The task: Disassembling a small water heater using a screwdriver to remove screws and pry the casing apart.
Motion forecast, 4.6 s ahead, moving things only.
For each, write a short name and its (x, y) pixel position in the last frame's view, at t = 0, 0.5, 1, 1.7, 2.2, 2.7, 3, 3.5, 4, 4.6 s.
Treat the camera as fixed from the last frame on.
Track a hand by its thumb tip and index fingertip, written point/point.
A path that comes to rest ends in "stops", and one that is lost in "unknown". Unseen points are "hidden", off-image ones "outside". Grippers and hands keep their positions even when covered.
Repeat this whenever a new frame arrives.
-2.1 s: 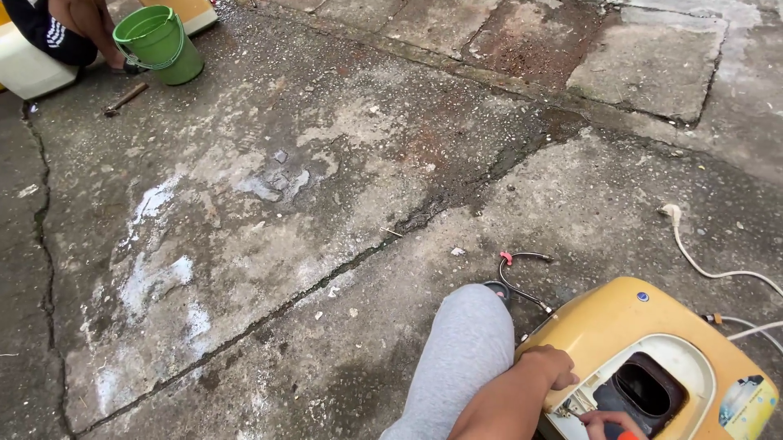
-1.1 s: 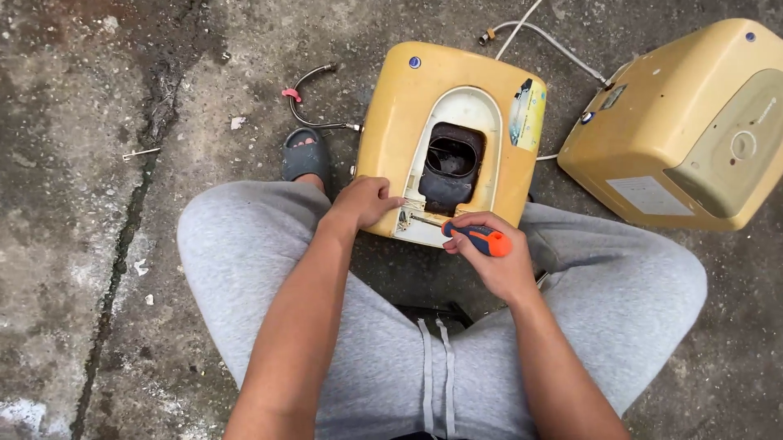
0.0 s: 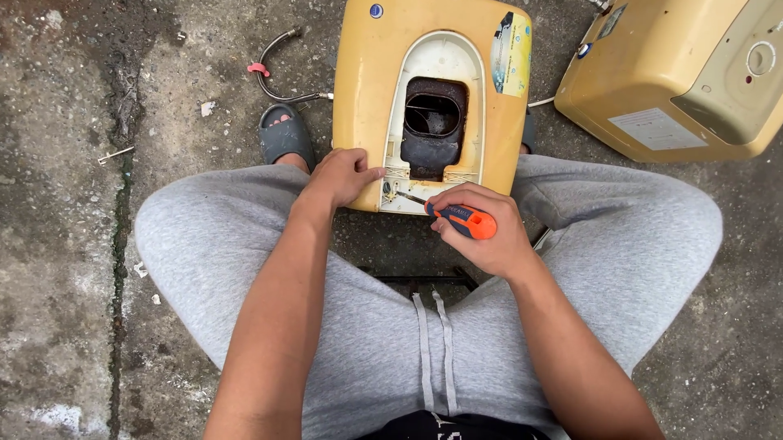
orange and navy screwdriver: (456, 216) (446, 197) (438, 140) (426, 117) (451, 178) (458, 234) (454, 267) (453, 263) (437, 272) (440, 246)
right hand: (439, 222)/(435, 214) (430, 206)/(427, 193) (420, 142)/(423, 143) (410, 130)/(409, 128) (446, 196)/(434, 182) (456, 250)/(440, 236) (456, 284)/(435, 269) (456, 281)/(434, 265) (452, 284)/(420, 277) (440, 262)/(423, 244)

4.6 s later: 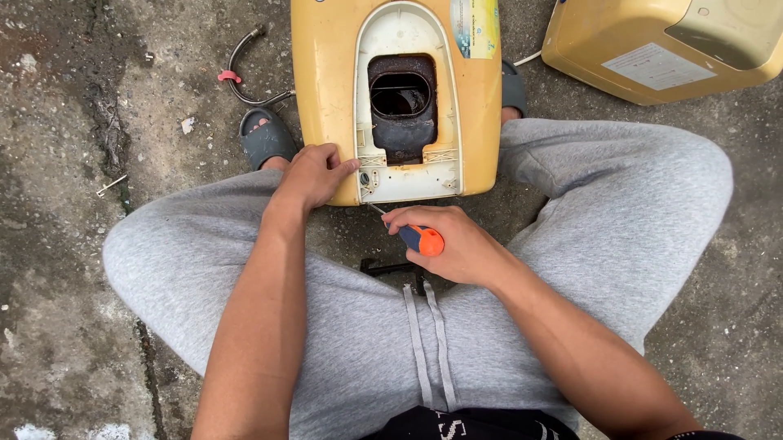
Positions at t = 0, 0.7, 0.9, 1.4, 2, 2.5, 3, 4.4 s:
orange and navy screwdriver: (412, 235) (473, 196) (494, 191) (497, 177) (453, 229) (443, 248) (446, 239) (443, 238)
right hand: (415, 251)/(393, 235) (474, 215)/(454, 199) (495, 213)/(476, 193) (490, 199)/(479, 174) (472, 241)/(431, 218) (449, 260)/(423, 233) (445, 256)/(429, 222) (442, 254)/(428, 222)

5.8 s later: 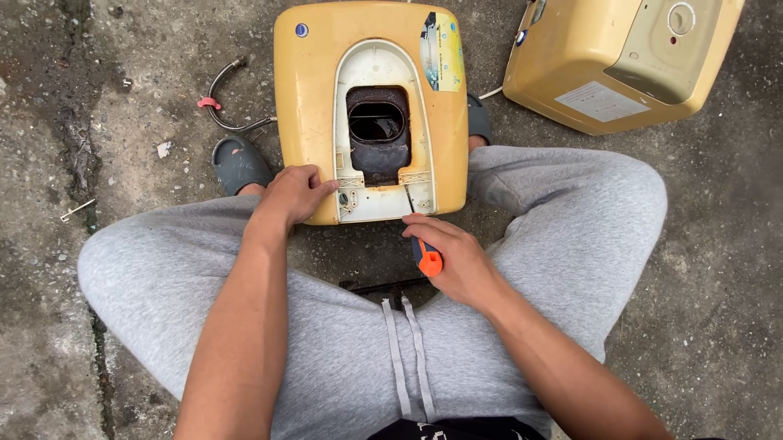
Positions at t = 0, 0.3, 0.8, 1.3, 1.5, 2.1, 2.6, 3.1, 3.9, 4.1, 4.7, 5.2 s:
orange and navy screwdriver: (422, 246) (433, 234) (403, 235) (408, 236) (408, 232) (416, 217) (420, 189) (371, 165) (370, 141) (368, 161) (381, 127) (376, 136)
left hand: (335, 186)/(318, 199) (332, 192)/(318, 201) (333, 186)/(319, 197) (337, 185)/(323, 193) (335, 186)/(322, 193) (333, 184)/(318, 196) (339, 166)/(323, 175) (344, 192)/(315, 163) (355, 202)/(330, 172) (357, 203)/(335, 173) (357, 209)/(337, 179) (358, 212)/(338, 183)
right hand: (423, 257)/(405, 234) (410, 245)/(416, 231) (398, 248)/(386, 228) (406, 250)/(397, 229) (404, 248)/(397, 226) (407, 231)/(404, 208) (412, 205)/(406, 182) (372, 185)/(367, 160) (374, 169)/(363, 140) (374, 185)/(367, 154) (376, 127)/(383, 116) (373, 146)/(368, 134)

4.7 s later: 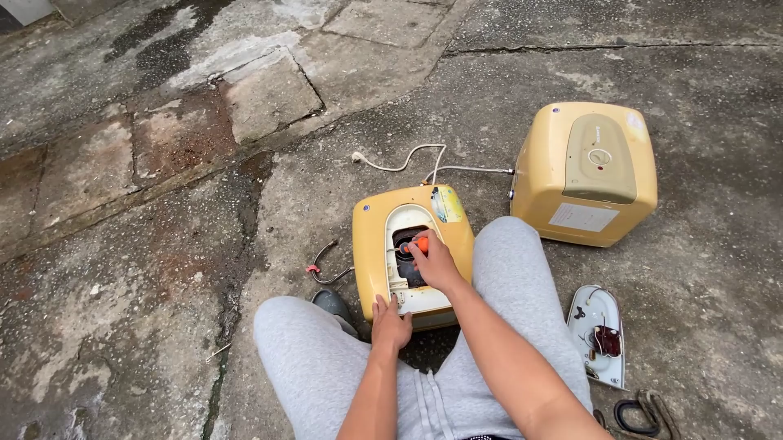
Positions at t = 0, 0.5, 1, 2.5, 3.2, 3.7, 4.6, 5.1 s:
orange and navy screwdriver: (414, 247) (411, 253) (416, 245) (419, 222) (419, 220) (420, 223) (417, 223) (425, 222)
right hand: (410, 247)/(414, 242) (410, 258)/(407, 253) (411, 245)/(413, 239) (416, 223)/(416, 218) (415, 220)/(414, 214) (420, 218)/(419, 215) (417, 217)/(415, 215) (425, 215)/(424, 213)

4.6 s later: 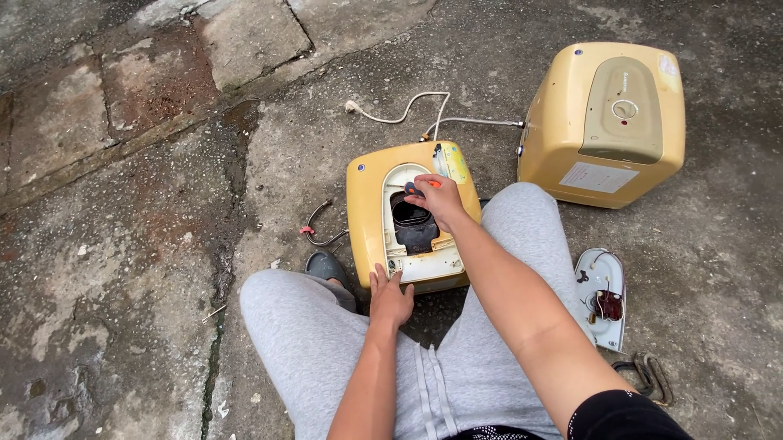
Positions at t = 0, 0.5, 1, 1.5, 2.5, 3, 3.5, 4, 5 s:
orange and navy screwdriver: (417, 187) (426, 187) (426, 181) (428, 179) (442, 193) (439, 194) (445, 205) (433, 214) (430, 227)
left hand: (411, 286)/(399, 273) (411, 287)/(400, 275) (411, 287)/(401, 276) (409, 286)/(399, 275) (409, 276)/(371, 275) (411, 279)/(359, 266) (392, 287)/(348, 260) (393, 280)/(353, 261) (393, 279)/(354, 262)
right hand: (417, 181)/(415, 178) (427, 179)/(426, 176) (427, 179)/(427, 174) (429, 178)/(426, 174) (435, 195)/(444, 186) (435, 199)/(441, 188) (439, 210)/(445, 198) (430, 225)/(434, 220) (424, 231)/(426, 227)

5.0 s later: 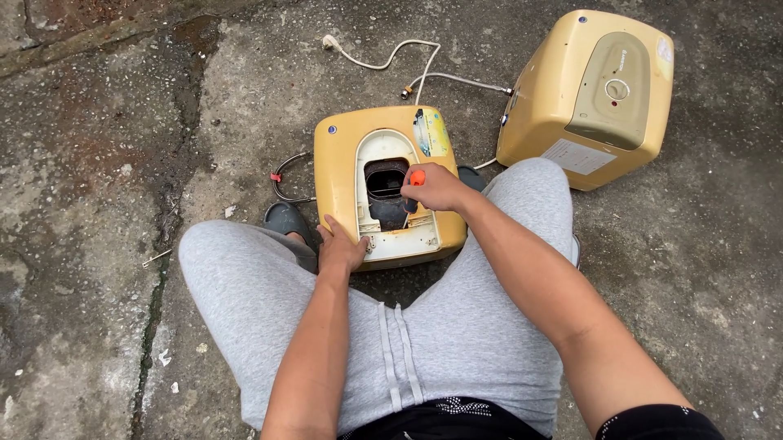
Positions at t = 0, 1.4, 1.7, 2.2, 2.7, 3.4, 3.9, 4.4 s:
orange and navy screwdriver: (414, 191) (402, 192) (402, 198) (409, 195) (418, 195) (452, 186) stops
left hand: (366, 241)/(326, 218) (367, 239)/(327, 218) (368, 240)/(328, 218) (367, 239)/(327, 219) (372, 220)/(367, 214) (372, 219)/(368, 210) (372, 220)/(367, 211) (371, 207)/(368, 207)
right hand: (406, 194)/(408, 190) (402, 204)/(390, 201) (405, 212)/(395, 210) (410, 209)/(398, 206) (418, 206)/(405, 201) (453, 201)/(442, 194) (453, 198)/(442, 191) (455, 196)/(443, 188)

